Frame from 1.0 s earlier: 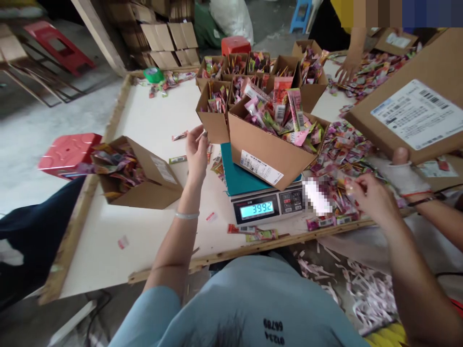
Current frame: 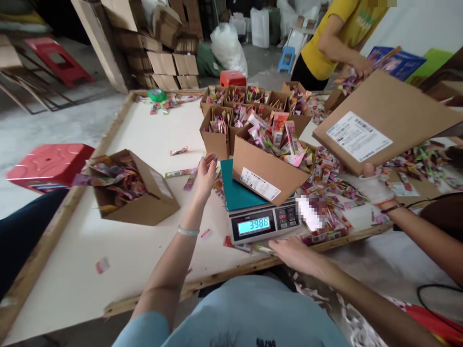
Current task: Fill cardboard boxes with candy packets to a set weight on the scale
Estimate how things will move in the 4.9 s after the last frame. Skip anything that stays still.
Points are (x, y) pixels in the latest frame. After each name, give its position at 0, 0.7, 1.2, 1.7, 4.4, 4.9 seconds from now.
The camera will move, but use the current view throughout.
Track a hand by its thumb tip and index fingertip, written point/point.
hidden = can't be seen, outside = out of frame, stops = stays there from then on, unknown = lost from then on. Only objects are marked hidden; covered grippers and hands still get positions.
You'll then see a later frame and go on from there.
cardboard box of candy with shipping label: (269, 164) (268, 171) (207, 169) hidden (102, 204) (102, 204)
cardboard box of candy with shipping label: (380, 120) (380, 120) (380, 120) (380, 120) (380, 120) (222, 167)
left hand: (215, 159)/(213, 155) (221, 166)/(220, 163) (192, 196)/(210, 189) (131, 232)/(147, 232) (193, 178)/(182, 170) (205, 181)/(212, 176)
right hand: (280, 251)/(276, 252) (282, 152)/(282, 150) (223, 158)/(214, 164) unknown

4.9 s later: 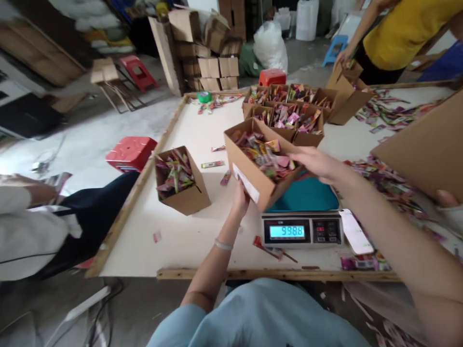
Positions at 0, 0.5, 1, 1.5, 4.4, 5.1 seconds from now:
cardboard box of candy with shipping label: (262, 164) (193, 180) (131, 194) stops
cardboard box of candy: (427, 154) (427, 154) (427, 154) (427, 154) (172, 187) (177, 178)
left hand: (241, 175)/(248, 172) (221, 215)/(233, 213) (234, 188)/(240, 180) (255, 157)/(254, 152) (175, 212)/(185, 212) (236, 166)/(224, 158)

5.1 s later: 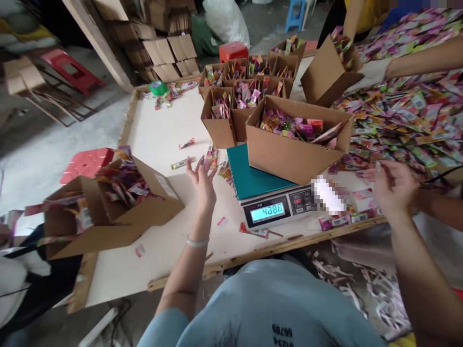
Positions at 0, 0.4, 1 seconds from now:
left hand: (200, 163)/(187, 157) (207, 150)/(192, 145) (203, 153)/(189, 146)
right hand: (368, 170)/(373, 167) (381, 113)/(387, 99) (304, 125)/(303, 116)

